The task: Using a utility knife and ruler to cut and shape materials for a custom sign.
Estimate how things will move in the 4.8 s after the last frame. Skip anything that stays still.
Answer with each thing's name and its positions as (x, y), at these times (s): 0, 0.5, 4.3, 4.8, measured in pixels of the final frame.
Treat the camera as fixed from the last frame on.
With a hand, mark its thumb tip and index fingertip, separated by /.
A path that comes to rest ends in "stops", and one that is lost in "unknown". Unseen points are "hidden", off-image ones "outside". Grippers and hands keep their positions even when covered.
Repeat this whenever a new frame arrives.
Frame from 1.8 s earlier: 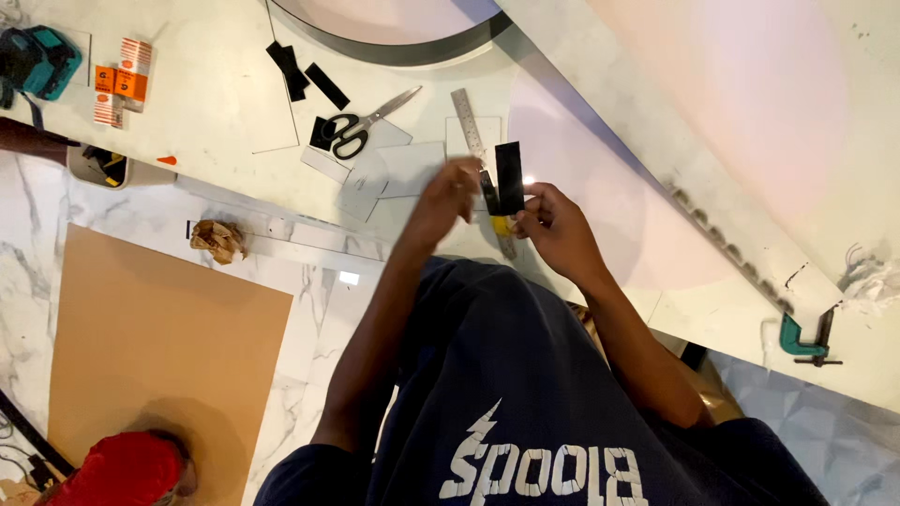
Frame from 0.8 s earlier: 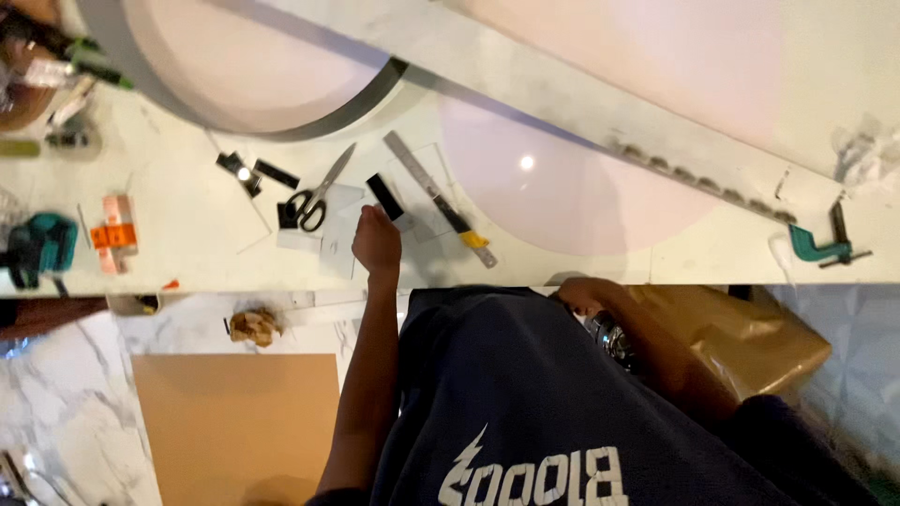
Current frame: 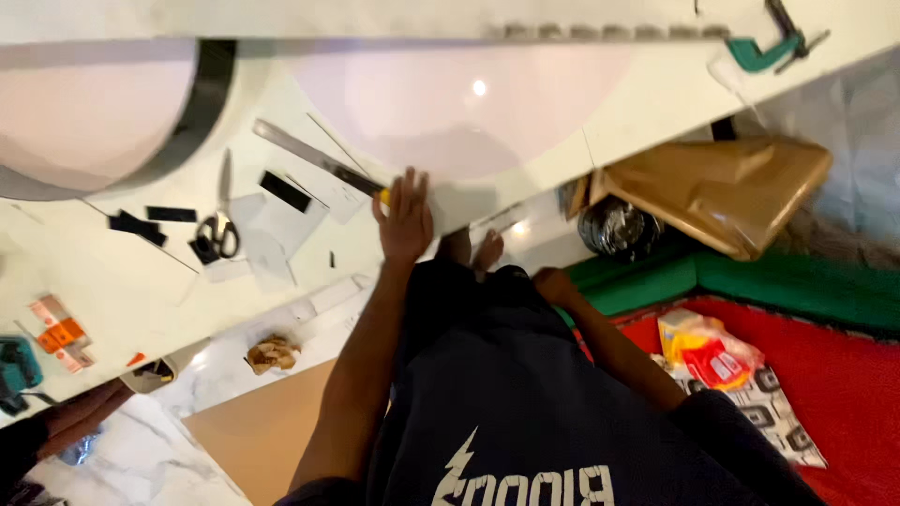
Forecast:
left hand: (425, 203)/(427, 173) (428, 206)/(431, 177) (412, 217)/(398, 200) (404, 210)/(400, 192)
right hand: (532, 285)/(538, 285) (542, 297)/(542, 306) unknown

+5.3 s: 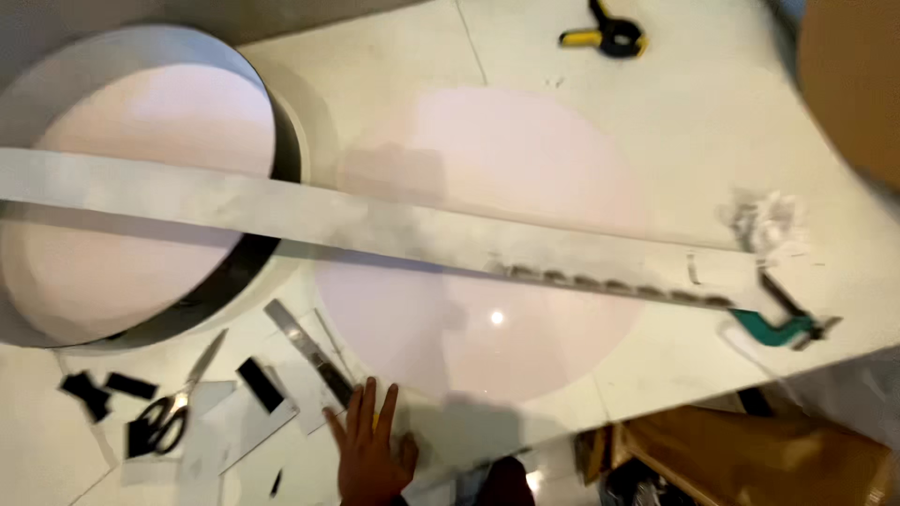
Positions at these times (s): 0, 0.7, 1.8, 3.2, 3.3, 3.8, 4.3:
long white strip with smudges: (366, 225) (366, 225) (383, 184) (370, 254) (375, 260) (394, 259) (434, 235)
left hand: (413, 436)/(395, 384) (430, 441)/(422, 380) (386, 355)/(371, 327) (358, 278)/(302, 282) (358, 281)/(310, 286) (364, 284)/(353, 278) (487, 280)/(486, 280)
right hand: (582, 502)/outside (694, 468)/(718, 469) (768, 263)/(749, 271) (883, 362)/(896, 364) (850, 369)/(868, 366) outside outside

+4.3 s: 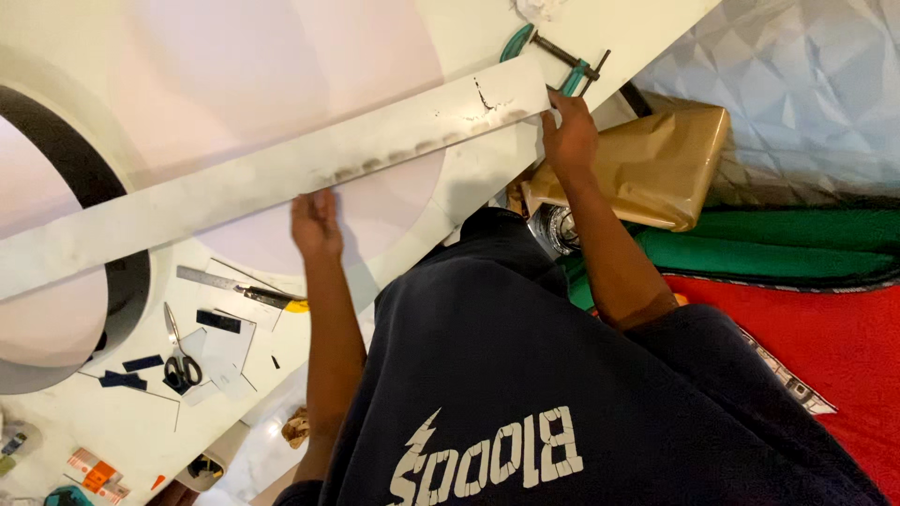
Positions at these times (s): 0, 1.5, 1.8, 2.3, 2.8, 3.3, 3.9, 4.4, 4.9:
long white strip with smudges: (253, 183) (248, 198) (250, 198) (252, 200) (247, 192) (241, 203) (254, 191) (265, 185) (258, 191)
green C-clamp: (551, 60) (551, 60) (551, 60) (551, 60) (539, 63) (538, 35) outside stops
left hand: (305, 196)/(304, 196) (348, 182)/(356, 183) (351, 177)/(358, 179) (377, 165)/(380, 169) (380, 164)/(384, 172) (382, 169)/(388, 176) (375, 168)/(389, 180) stops
right hand: (548, 111)/(549, 90) (615, 6)/outside (620, 0)/outside outside (562, 59)/(574, 51) (561, 37)/(575, 38) (570, 146)/(575, 133) (583, 290)/(580, 287) (599, 215)/(601, 218)

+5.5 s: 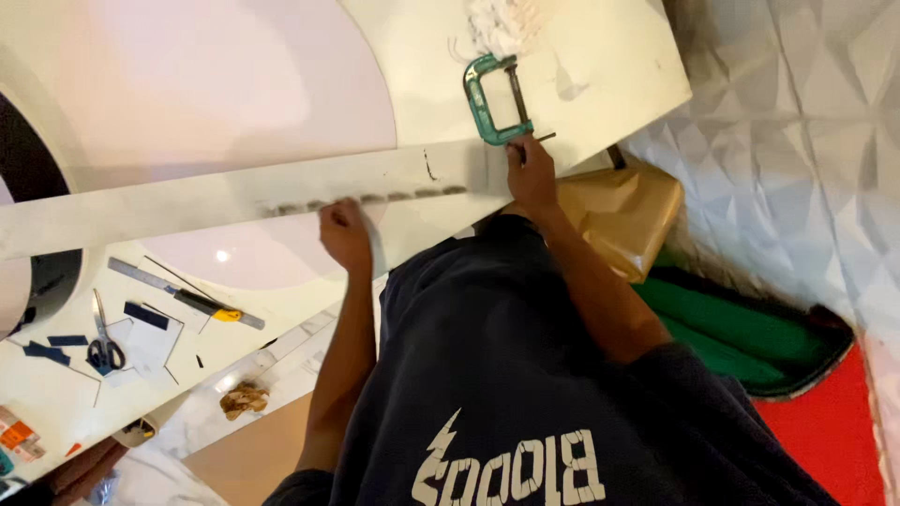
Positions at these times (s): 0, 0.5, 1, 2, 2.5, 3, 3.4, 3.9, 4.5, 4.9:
left hand: (348, 199)/(348, 209) (471, 183)/(468, 138) (468, 189)/(467, 141) (468, 190)/(463, 138) (470, 183)/(462, 136) (471, 184)/(462, 133) (470, 178)/(461, 130) (471, 182)/(462, 131) (470, 188)/(461, 131) (469, 189)/(464, 134)
right hand: (515, 144)/(511, 142) (502, 120)/(499, 122) (490, 135)/(487, 134) (499, 145)/(500, 145) (499, 149)/(483, 136) (488, 141)/(484, 138) (496, 152)/(489, 151) (503, 146)/(488, 143) (486, 134)/(479, 135) (485, 136)/(480, 136)

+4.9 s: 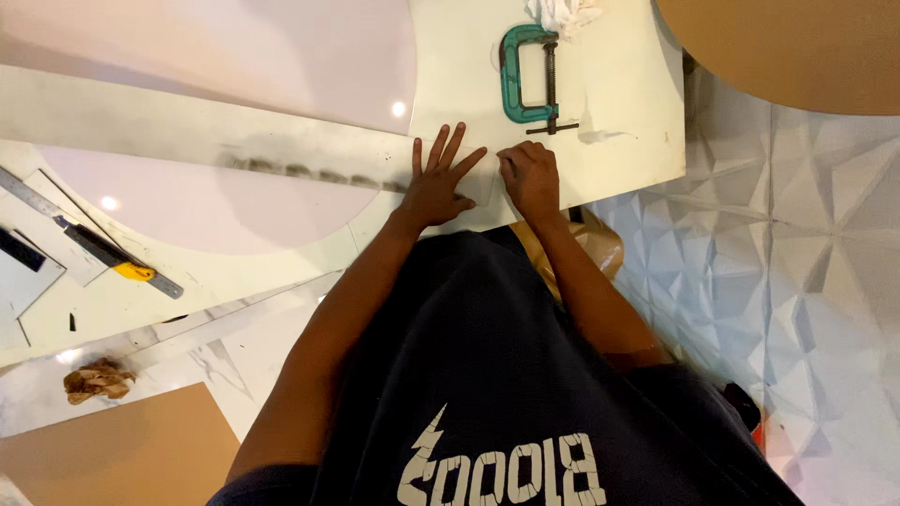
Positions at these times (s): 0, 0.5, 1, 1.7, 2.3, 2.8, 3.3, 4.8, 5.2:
small thin blade: (502, 156) (497, 177) (501, 172) (499, 162) (500, 176) (498, 182) (504, 194) (528, 196) (530, 197)
left hand: (472, 205)/(484, 148) (472, 207)/(485, 151) (470, 206)/(484, 149) (471, 206)/(484, 149) (470, 205)/(483, 149) (471, 204)/(484, 148) (506, 199)/(504, 185) (529, 190)/(530, 194) (524, 187)/(531, 197)
right hand: (504, 157)/(500, 156) (497, 178)/(496, 177) (502, 176)/(500, 174) (499, 166)/(497, 164) (501, 181)/(498, 179) (498, 189)/(498, 189) (505, 200)/(507, 195) (532, 201)/(530, 197) (535, 201)/(533, 198)

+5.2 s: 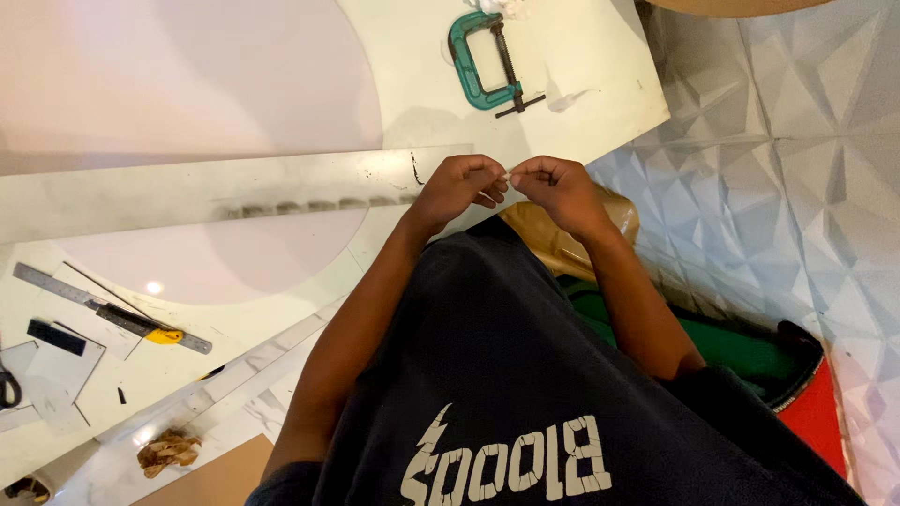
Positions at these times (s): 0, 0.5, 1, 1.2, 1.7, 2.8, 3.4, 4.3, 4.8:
right hand: (513, 179)/(511, 178) (514, 175)/(509, 188) (518, 178)/(515, 174) (515, 180)/(513, 177) (517, 182)/(511, 179) (518, 185)/(514, 171) (518, 179)/(516, 157) (522, 184)/(517, 151) (523, 176)/(520, 150)

